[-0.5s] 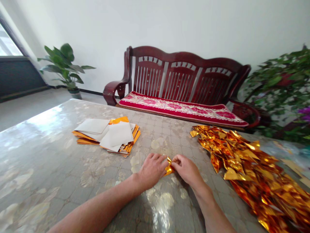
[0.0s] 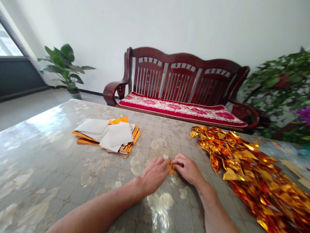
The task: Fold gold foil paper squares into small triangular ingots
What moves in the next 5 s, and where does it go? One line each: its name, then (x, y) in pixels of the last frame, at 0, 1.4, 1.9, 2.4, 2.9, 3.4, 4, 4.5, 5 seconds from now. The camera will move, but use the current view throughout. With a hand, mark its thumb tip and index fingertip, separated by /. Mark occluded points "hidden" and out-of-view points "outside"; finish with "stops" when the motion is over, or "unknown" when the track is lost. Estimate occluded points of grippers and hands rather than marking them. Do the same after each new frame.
gold foil paper square: (170, 166) (163, 161) stops
left hand: (167, 172)/(170, 169) (158, 173)/(167, 169) (161, 173)/(168, 169) stops
right hand: (174, 164)/(170, 165) (169, 162)/(170, 165) (168, 163)/(170, 163) (169, 163)/(169, 161) (172, 162)/(171, 162) (173, 161)/(171, 162) (175, 158)/(173, 161) (175, 159)/(173, 161) (177, 156)/(176, 158)

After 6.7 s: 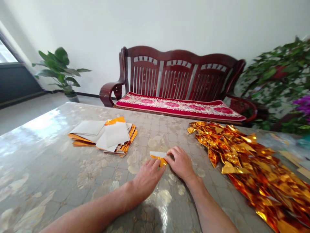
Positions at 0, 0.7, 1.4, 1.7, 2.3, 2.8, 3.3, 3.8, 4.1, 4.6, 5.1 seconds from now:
gold foil paper square: (160, 157) (163, 159) (164, 162) (164, 162) (163, 160) (162, 159) (161, 159) (162, 159) (163, 159) (164, 161) (162, 166)
left hand: (158, 173)/(165, 167) (156, 159)/(155, 161) (160, 161)/(161, 162) (160, 160)/(160, 162) (165, 174)/(163, 169) (157, 159)/(156, 163) (157, 159)/(156, 161) (158, 161)/(160, 156) (160, 161)/(166, 160) (161, 162)/(162, 160) (162, 167)/(158, 159)
right hand: (167, 156)/(168, 156) (167, 157)/(170, 164) (172, 161)/(163, 154) (169, 161)/(163, 156) (168, 162)/(165, 161) (167, 157)/(166, 160) (167, 157)/(167, 159) (168, 156)/(166, 155) (169, 154)/(169, 152) (169, 155)/(171, 155) (165, 155)/(168, 154)

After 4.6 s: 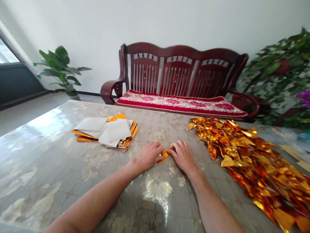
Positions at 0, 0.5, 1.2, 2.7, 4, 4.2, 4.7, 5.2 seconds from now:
gold foil paper square: (164, 155) (162, 160) (164, 163) (159, 147) (160, 152) (161, 150) (162, 149) (162, 152)
left hand: (162, 156)/(162, 154) (162, 161)/(158, 153) (162, 162)/(160, 156) (161, 146)/(160, 150) (160, 149)/(166, 150) (157, 146)/(163, 144) (160, 149)/(165, 144) (162, 150)/(161, 151)
right hand: (169, 150)/(171, 150) (165, 150)/(168, 148) (166, 152)/(166, 152) (169, 148)/(167, 150) (167, 150)/(165, 149) (162, 152)/(162, 149) (163, 149)/(161, 150) (164, 150)/(162, 155)

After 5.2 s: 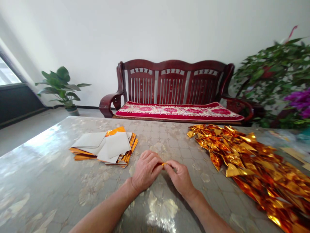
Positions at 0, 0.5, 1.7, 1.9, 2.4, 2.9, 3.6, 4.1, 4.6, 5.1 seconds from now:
gold foil paper square: (163, 165) (160, 170) (160, 171) (161, 171) (162, 165) (160, 162) (162, 165) (159, 172) (158, 171) (160, 167)
left hand: (163, 164)/(162, 165) (161, 165)/(161, 170) (165, 164)/(163, 169) (164, 167)/(164, 168) (164, 169)/(161, 163) (158, 165)/(158, 154) (156, 165)/(159, 166) (154, 166)/(156, 170) (155, 166)/(158, 165) (156, 165)/(159, 160)
right hand: (165, 164)/(163, 169) (166, 162)/(167, 168) (165, 161)/(164, 164) (165, 159)/(165, 164) (170, 157)/(168, 158) (170, 160)/(169, 160) (173, 170)/(167, 173) (172, 172)/(163, 174) (169, 180)/(159, 185) (162, 179)/(160, 174)

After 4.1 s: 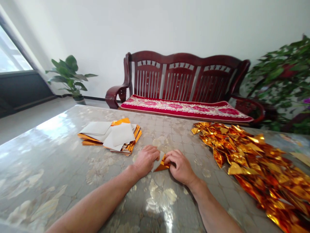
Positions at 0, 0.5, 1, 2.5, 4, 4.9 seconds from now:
gold foil paper square: (161, 163) (160, 162) (163, 159) (163, 157) (171, 166) (171, 165)
left hand: (157, 157)/(158, 161) (158, 157)/(160, 156) (159, 157)/(161, 153) (157, 162)/(161, 155) (162, 165)/(161, 155) (160, 165)/(159, 158)
right hand: (173, 165)/(165, 165) (170, 171)/(161, 175) (164, 170)/(162, 164) (171, 158)/(164, 152) (179, 163)/(182, 168) (184, 162)/(177, 164)

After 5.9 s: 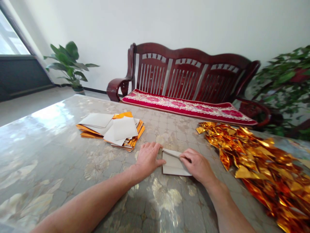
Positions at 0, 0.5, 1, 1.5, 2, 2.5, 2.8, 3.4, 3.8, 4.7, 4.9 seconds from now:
gold foil paper square: (174, 162) (175, 162) (173, 162) (172, 161) (171, 162) (170, 163) (170, 163) (168, 163) stops
left hand: (164, 161)/(161, 149) (163, 158)/(163, 154) (163, 158)/(161, 150) (163, 158)/(160, 153) (164, 158)/(162, 157) (163, 158)/(161, 159) (162, 159)/(161, 159) (163, 159)/(161, 157) (162, 159)/(159, 158) (161, 157)/(159, 160) (164, 161)/(164, 160)
right hand: (182, 157)/(179, 159) (184, 157)/(177, 158) (177, 158)/(175, 156) (175, 154)/(172, 152) (173, 152)/(170, 153) (172, 154)/(171, 156) (170, 152)/(169, 154) (168, 153)/(165, 153) stops

